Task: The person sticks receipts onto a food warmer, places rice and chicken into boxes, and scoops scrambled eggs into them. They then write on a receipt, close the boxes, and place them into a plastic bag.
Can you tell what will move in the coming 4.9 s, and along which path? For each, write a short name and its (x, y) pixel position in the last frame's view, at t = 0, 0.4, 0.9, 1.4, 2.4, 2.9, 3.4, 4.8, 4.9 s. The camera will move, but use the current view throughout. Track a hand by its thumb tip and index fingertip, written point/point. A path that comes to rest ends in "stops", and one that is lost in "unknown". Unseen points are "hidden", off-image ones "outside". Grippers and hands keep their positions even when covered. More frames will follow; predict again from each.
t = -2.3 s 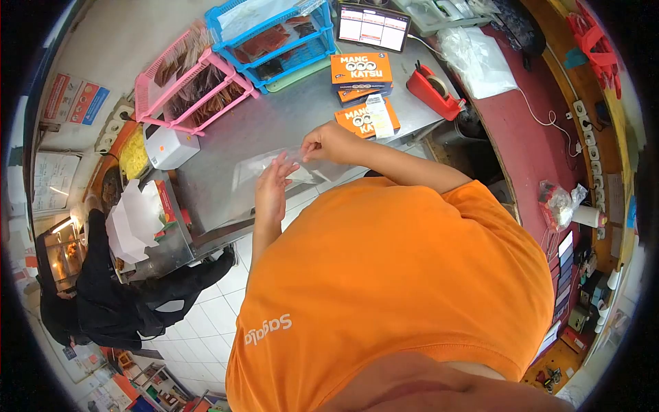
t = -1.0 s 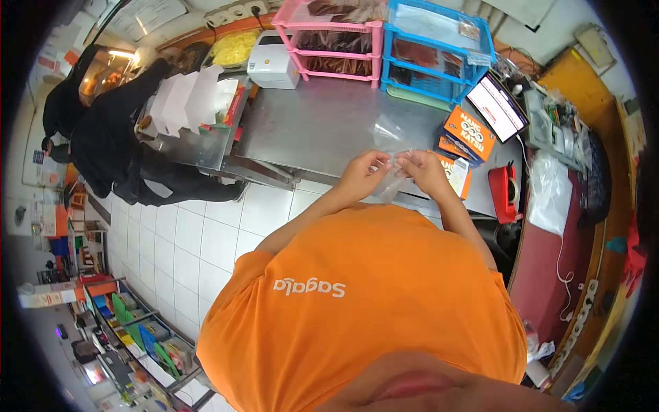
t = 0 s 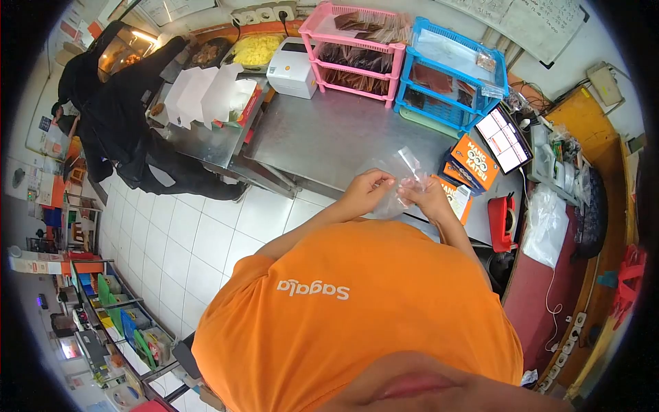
clear plastic bag: (402, 185) (398, 175) (396, 183) (390, 178) (390, 196) (379, 165) (385, 175) (400, 158) (397, 167)
left hand: (390, 183)/(392, 181) (394, 187)/(393, 181) (387, 186)/(388, 179) (389, 191)/(390, 183) (394, 185)/(399, 191) (390, 183)/(390, 181) (362, 155)/(369, 155) (369, 159)/(373, 153) (367, 163)/(368, 159)
right hand: (403, 188)/(402, 184) (403, 189)/(399, 181) (400, 190)/(399, 183) (403, 189)/(403, 185) (396, 193)/(396, 186) (391, 172)/(386, 174) (415, 177)/(428, 185) (421, 159)/(434, 155) (426, 161)/(436, 161)

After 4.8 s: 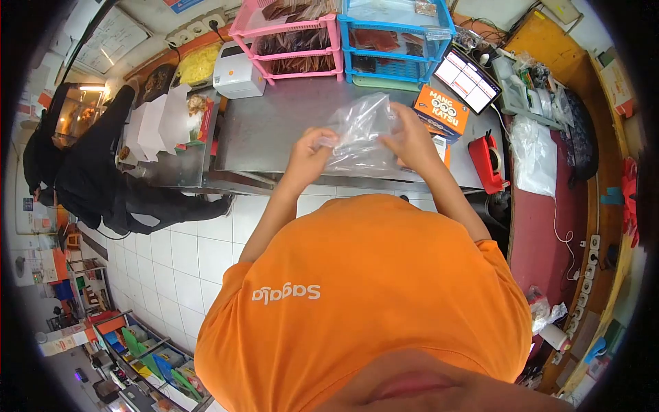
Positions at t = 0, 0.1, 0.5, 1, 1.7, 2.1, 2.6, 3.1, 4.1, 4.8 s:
clear plastic bag: (361, 134) (362, 144) (353, 143) (351, 147) (393, 143) (408, 135) (360, 136) (331, 134) (335, 120) (341, 125)
orange Mang Katsu box: (441, 110) (441, 110) (441, 110) (441, 110) (441, 110) (441, 110) (440, 95) (358, 127) (343, 100) hidden
orange Mang Katsu box: (439, 132) (439, 132) (439, 132) (439, 132) (439, 132) (439, 132) (439, 132) (439, 132) (360, 81) (353, 114)
left hand: (330, 145)/(332, 137) (331, 148)/(330, 144) (277, 126)/(280, 134) (309, 127)/(313, 116) (351, 146)/(359, 147) (374, 125)/(379, 122) (327, 129)/(325, 131) (298, 123)/(304, 123) (318, 103)/(324, 114) (308, 110)/(310, 112)
right hand: (383, 130)/(396, 122) (391, 129)/(401, 126) (421, 132)/(418, 136) (394, 138)/(400, 124) (448, 129)/(449, 114) (412, 146)/(416, 123) (438, 116)/(434, 82) (359, 148)/(340, 121) (364, 101)/(365, 52) (349, 116)/(344, 98)

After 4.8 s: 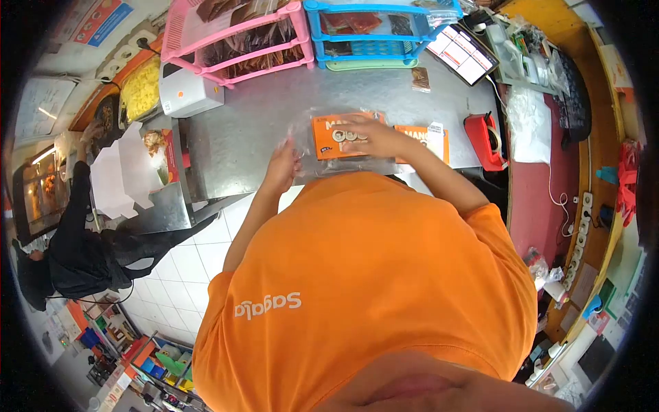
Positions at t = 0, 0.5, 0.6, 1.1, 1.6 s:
orange Mang Katsu box with receipt: (423, 144) (415, 135) (418, 124) (344, 138) (350, 137)
left hand: (293, 139)/(295, 136) (296, 138)/(298, 133) (288, 136)/(291, 133) (279, 135)/(297, 136) (297, 146)/(284, 119)
right hand: (347, 151)/(336, 125) (414, 156)/(409, 112) (417, 141)/(424, 94) (352, 162)/(326, 121) (410, 76)/(412, 71)

